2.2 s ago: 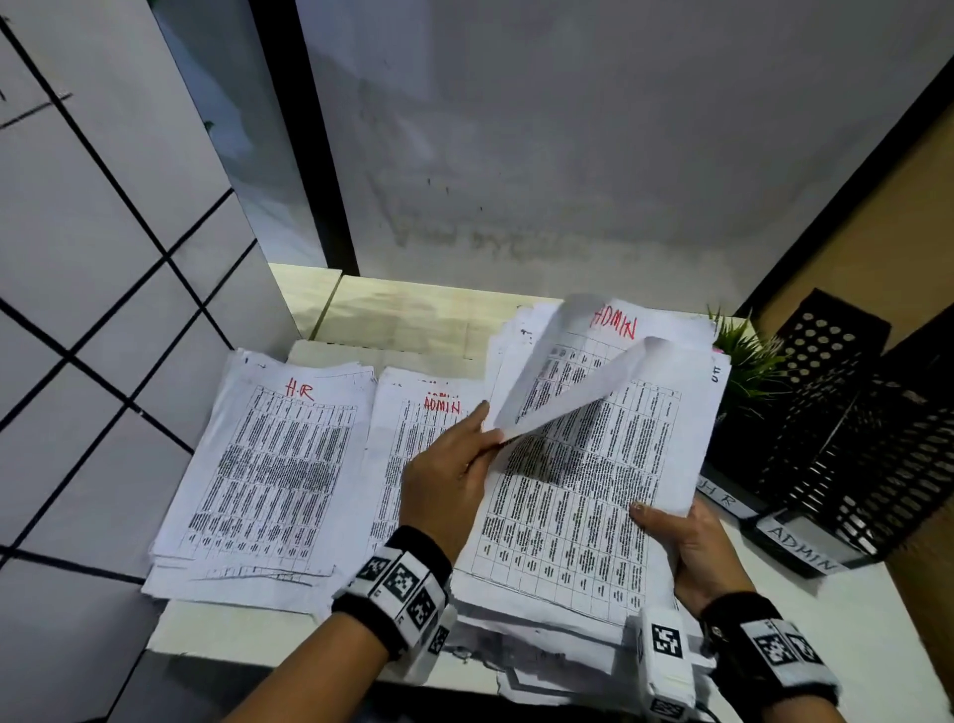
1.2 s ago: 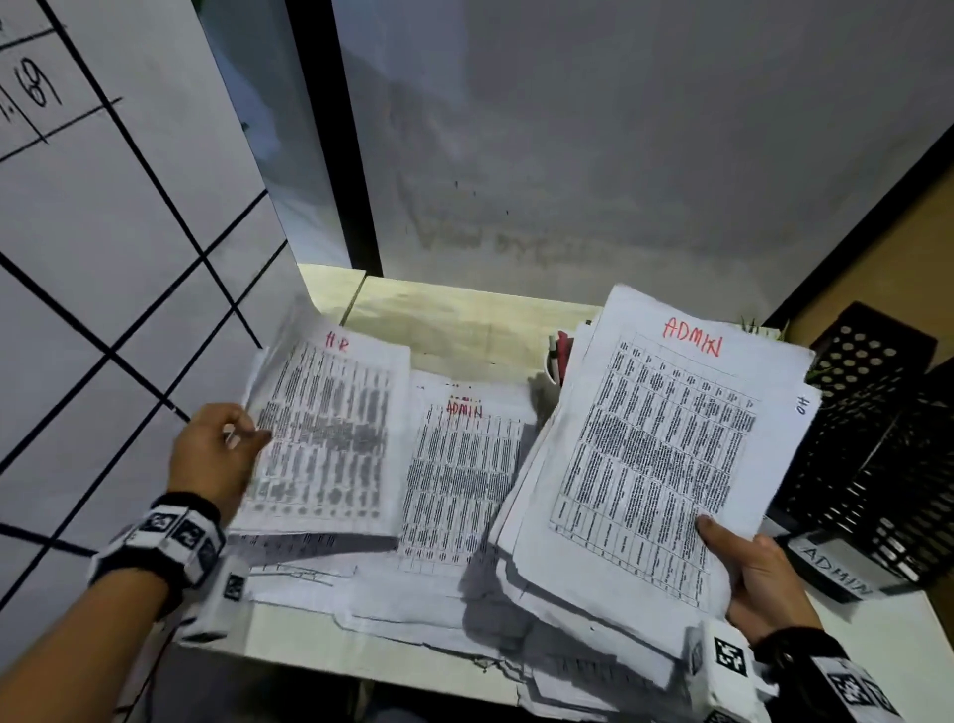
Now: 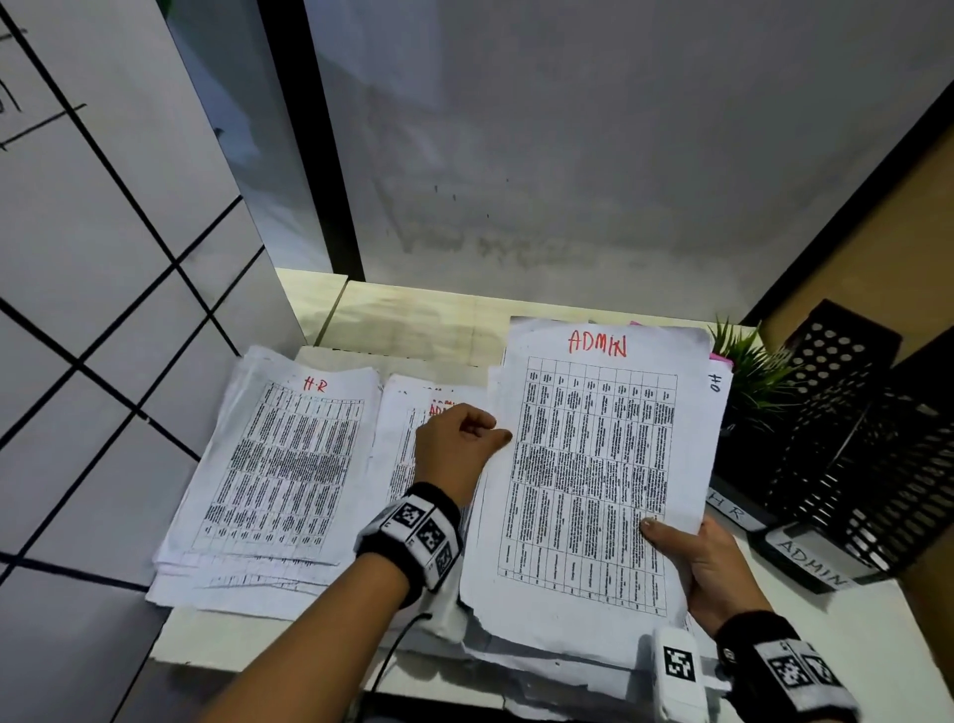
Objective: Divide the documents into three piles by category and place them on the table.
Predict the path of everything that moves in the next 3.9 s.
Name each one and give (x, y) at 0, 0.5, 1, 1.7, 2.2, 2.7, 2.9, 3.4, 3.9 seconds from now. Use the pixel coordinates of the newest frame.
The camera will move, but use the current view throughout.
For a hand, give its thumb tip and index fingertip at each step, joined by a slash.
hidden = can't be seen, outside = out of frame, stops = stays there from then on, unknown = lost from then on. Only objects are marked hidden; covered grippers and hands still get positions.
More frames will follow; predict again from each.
stack of printed documents: (593, 484) (589, 489) (589, 478) (598, 490) (596, 488) (655, 477) (652, 478) (616, 483) (595, 484)
sheets with red ADMIN heading: (593, 477) (580, 494) (595, 496) (590, 495) (588, 481) (410, 408) (429, 449) (433, 461) (433, 461)
sheets with red and black HR headings: hidden hidden hidden hidden hidden (670, 458) (663, 459) (623, 468) (599, 469)
left hand: (508, 434)/(493, 427) (498, 460)/(505, 438) (508, 467)/(497, 463) (501, 471)/(506, 440) (517, 484)/(498, 499) (337, 435)/(345, 412) (345, 463)/(364, 445) (452, 453)/(441, 439) (502, 439)/(482, 434)
right hand: (641, 530)/(632, 501) (631, 527)/(624, 498) (641, 532)/(632, 498) (635, 530)/(630, 499) (636, 523)/(627, 492) (692, 522)/(682, 493) (682, 522)/(675, 490) (658, 521)/(651, 489) (636, 521)/(631, 489)

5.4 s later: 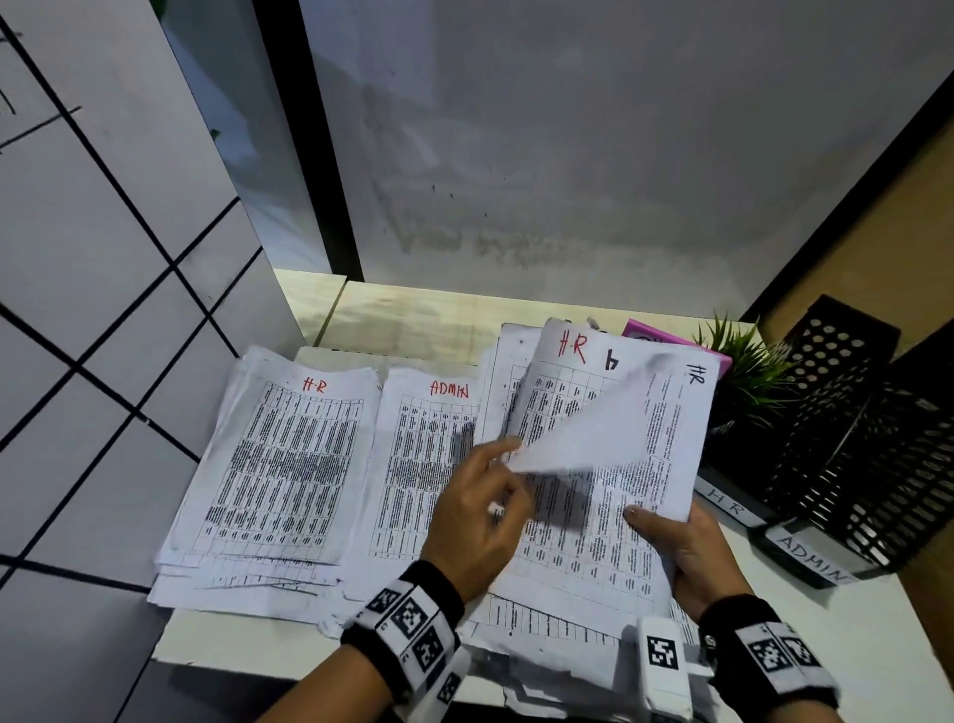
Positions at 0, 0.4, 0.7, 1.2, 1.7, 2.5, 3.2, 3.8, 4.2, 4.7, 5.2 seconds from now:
sheets with red and black HR headings: (593, 477) (586, 461) (591, 485) (583, 461) (384, 403) (285, 470) stops
sheets with red ADMIN heading: hidden hidden (554, 412) (573, 449) (592, 486) (573, 491) (586, 498) (570, 497) (568, 490) (580, 491) (566, 487)
left hand: (524, 487)/(526, 494) (514, 433)/(477, 414) (527, 484)/(545, 467) (492, 452)/(492, 452) (310, 439)/(317, 428) (416, 434)/(404, 421) (500, 475)/(518, 473) (501, 440)/(477, 419) (494, 435)/(480, 394) (499, 467)/(516, 452) (490, 492)/(478, 457)
right hand: (622, 518)/(617, 488) (624, 517)/(618, 482) (626, 514)/(621, 483) (625, 511)/(615, 479) (638, 506)/(627, 479) (625, 502)/(615, 474) (633, 512)/(625, 483) (625, 509)/(616, 483) stops

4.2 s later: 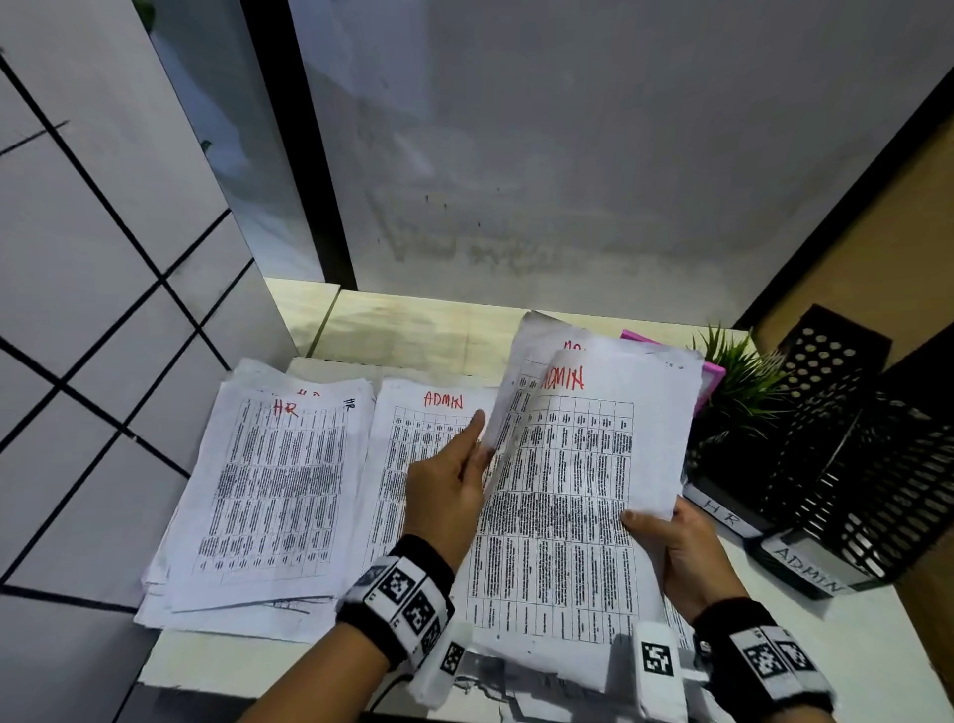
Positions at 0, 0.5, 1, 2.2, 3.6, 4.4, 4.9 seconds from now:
stack of printed documents: (569, 495) (568, 486) (567, 503) (583, 500) (362, 498) (284, 497) (284, 497)
sheets with red ADMIN heading: (563, 507) (576, 508) (561, 505) (446, 497) stops
left hand: (488, 450)/(474, 409) (494, 484)/(510, 467) (485, 509)/(473, 473) (464, 471)/(452, 461) (304, 490)/(275, 483) (548, 540)/(558, 517) (544, 541)/(512, 501)
right hand: (621, 522)/(616, 491) (617, 526)/(611, 492) (618, 526)/(614, 495) (653, 535)/(647, 499) (603, 528)/(598, 520) (649, 590)/(677, 590) (656, 607)/(680, 588)

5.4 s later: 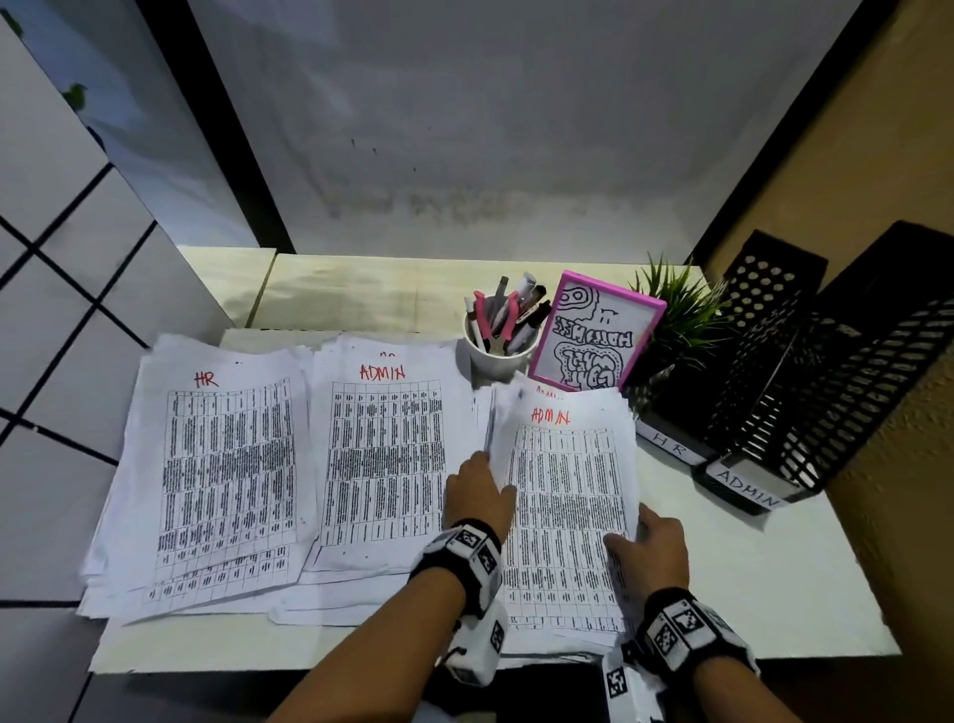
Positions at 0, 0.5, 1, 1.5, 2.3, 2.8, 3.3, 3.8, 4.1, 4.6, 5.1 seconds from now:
thick stack of printed documents: (563, 514) (564, 487) (531, 461) (521, 478) (545, 448) (528, 455) (533, 459) (603, 447) (616, 430) (563, 447) (537, 462)
sheets with red ADMIN heading: (563, 507) (563, 488) (527, 461) (507, 476) (519, 524) (510, 513) (516, 494) (389, 433) (315, 422) (297, 447) (297, 447)
HR sheets marked 22: hidden hidden hidden hidden hidden hidden (512, 388) (571, 418) (607, 436) (557, 456) (529, 470)
left hand: (511, 484)/(492, 463) (487, 463)/(490, 454) (441, 409)/(420, 400) (413, 385)/(391, 381) (431, 453)/(456, 465) (450, 406)/(421, 397) (416, 466)/(453, 426) (380, 384)/(381, 378) (291, 417)/(292, 431) (355, 438)/(323, 429) (438, 407)/(420, 399)
right hand: (607, 542)/(629, 536) (631, 494)/(627, 479) (605, 500)/(600, 473) (574, 499)/(592, 500) (600, 499)/(593, 478) (569, 507)/(574, 484) (586, 498)/(591, 482) (604, 493)/(596, 464) (653, 505)/(646, 468) (613, 499)/(603, 472) (596, 524)/(581, 479)

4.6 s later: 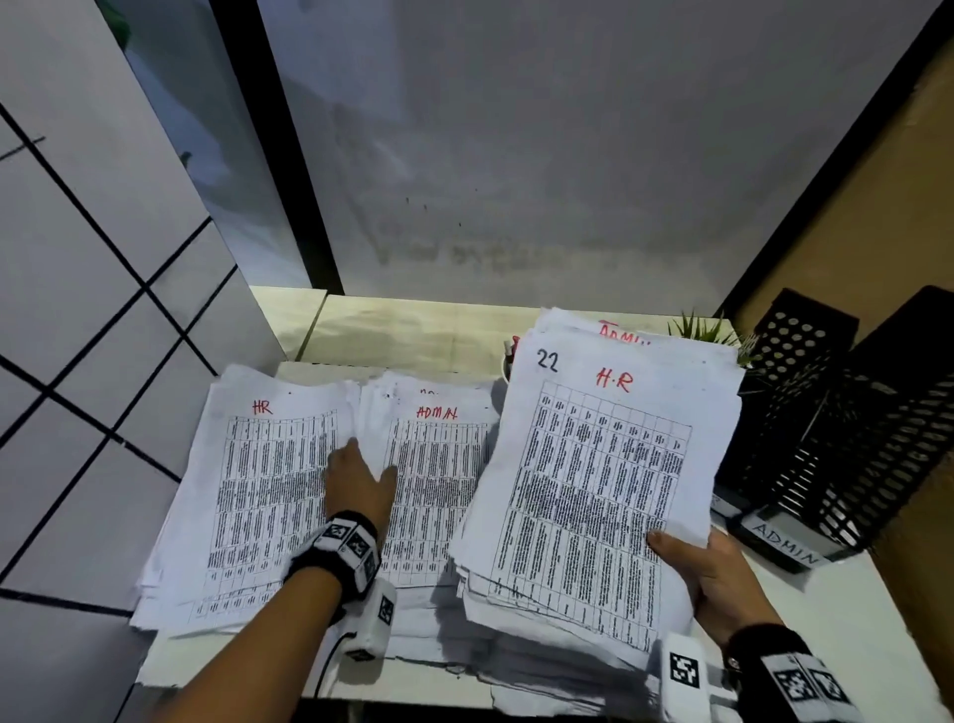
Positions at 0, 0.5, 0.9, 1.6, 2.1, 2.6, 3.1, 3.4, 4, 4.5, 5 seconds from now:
thick stack of printed documents: (599, 489) (575, 500) (568, 502) (574, 499) (572, 503) (581, 498) (600, 481) (599, 482) (572, 494) (565, 501) (562, 501)
HR sheets marked 22: (596, 495) (571, 506) (559, 514) (566, 534) (559, 523) (564, 529) (405, 460) (273, 493) (256, 502) stops
sheets with large red ADMIN heading: hidden hidden hidden hidden hidden (558, 424) (597, 488) (599, 489) (570, 503) (559, 508) (559, 526)
left hand: (396, 470)/(366, 459) (482, 442)/(465, 435) (465, 448)/(465, 423) (485, 464)/(449, 469) (470, 470)/(473, 446) (496, 531)/(493, 490) (328, 454)/(337, 453) (179, 490)/(213, 469) (450, 442)/(452, 438) (469, 463)/(470, 452) (478, 490)/(490, 536)
right hand: (649, 543)/(638, 516) (636, 564)/(617, 522) (627, 567)/(610, 521) (613, 559)/(616, 532) (607, 542)/(617, 531) (619, 553)/(617, 521) (631, 532)/(629, 513) (648, 533)/(644, 514) (617, 549)/(620, 513) (616, 547)/(613, 518) (605, 545)/(605, 517)

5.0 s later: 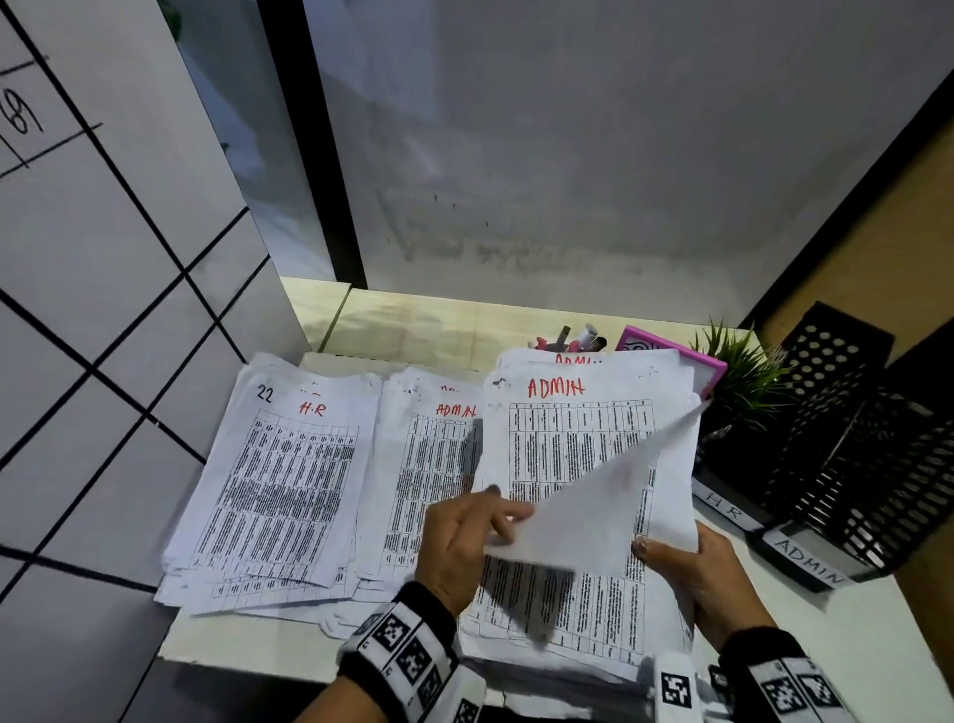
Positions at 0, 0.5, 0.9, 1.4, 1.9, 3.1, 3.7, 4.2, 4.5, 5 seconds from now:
thick stack of printed documents: (584, 504) (587, 496) (586, 508) (584, 501) (631, 483) (621, 455) (591, 475) (599, 473) (601, 475) hidden
sheets with large red ADMIN heading: (581, 529) (588, 539) (584, 519) (582, 516) (609, 471) (426, 461) stops
HR sheet with circled number: hidden hidden hidden (544, 404) hidden (614, 455) (581, 480) (589, 475) (591, 486) (619, 564)
left hand: (503, 488)/(514, 534) (496, 466)/(470, 457) (492, 466)/(488, 448) (504, 492)/(506, 482) (512, 489)/(500, 467) (491, 416)/(501, 412) (501, 456)/(500, 446) (498, 446)/(488, 424) (494, 468)/(495, 439) (508, 458)/(494, 486)
right hand: (629, 551)/(627, 523) (646, 559)/(637, 538) (634, 547)/(637, 526) (645, 560)/(632, 522) (665, 527)/(661, 509) (684, 514)/(672, 470) (647, 521)/(650, 490) (656, 518)/(657, 488) (656, 518)/(656, 491) unknown

